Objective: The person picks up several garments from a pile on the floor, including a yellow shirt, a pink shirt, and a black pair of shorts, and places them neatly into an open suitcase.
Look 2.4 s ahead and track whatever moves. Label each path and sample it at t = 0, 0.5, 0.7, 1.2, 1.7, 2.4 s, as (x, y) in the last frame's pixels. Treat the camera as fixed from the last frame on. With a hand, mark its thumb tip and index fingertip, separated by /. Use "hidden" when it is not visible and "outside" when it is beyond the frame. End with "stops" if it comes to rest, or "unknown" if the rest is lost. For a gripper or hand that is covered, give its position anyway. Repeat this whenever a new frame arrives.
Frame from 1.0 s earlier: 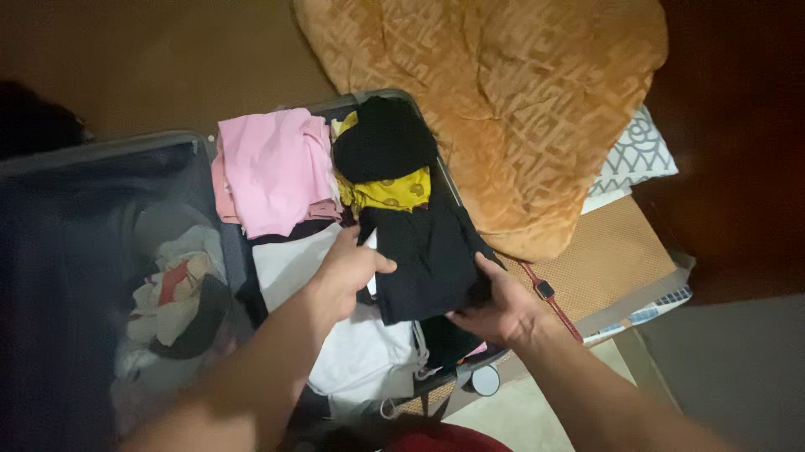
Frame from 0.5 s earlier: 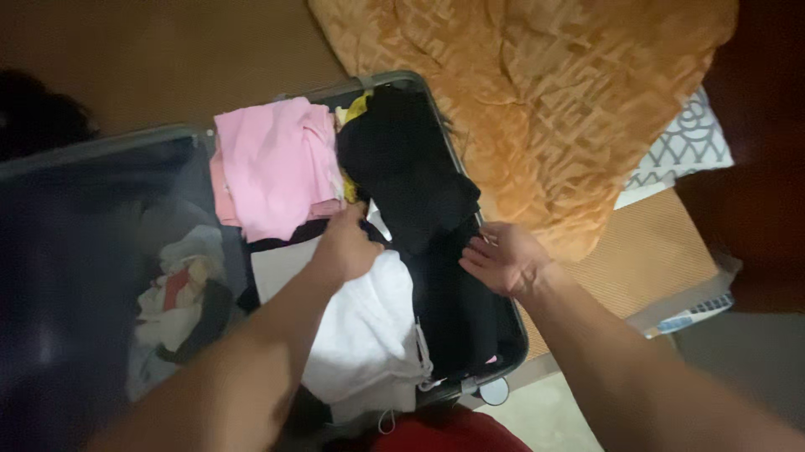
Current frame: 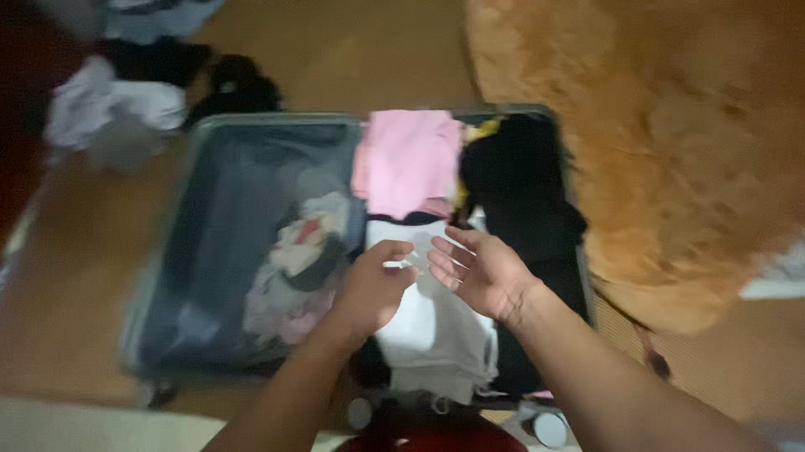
left hand: (416, 273)/(412, 252) (111, 412)/(123, 385) outside outside outside outside
right hand: (457, 233)/(443, 231) (161, 339)/(156, 337) (5, 414)/(20, 405) outside outside outside

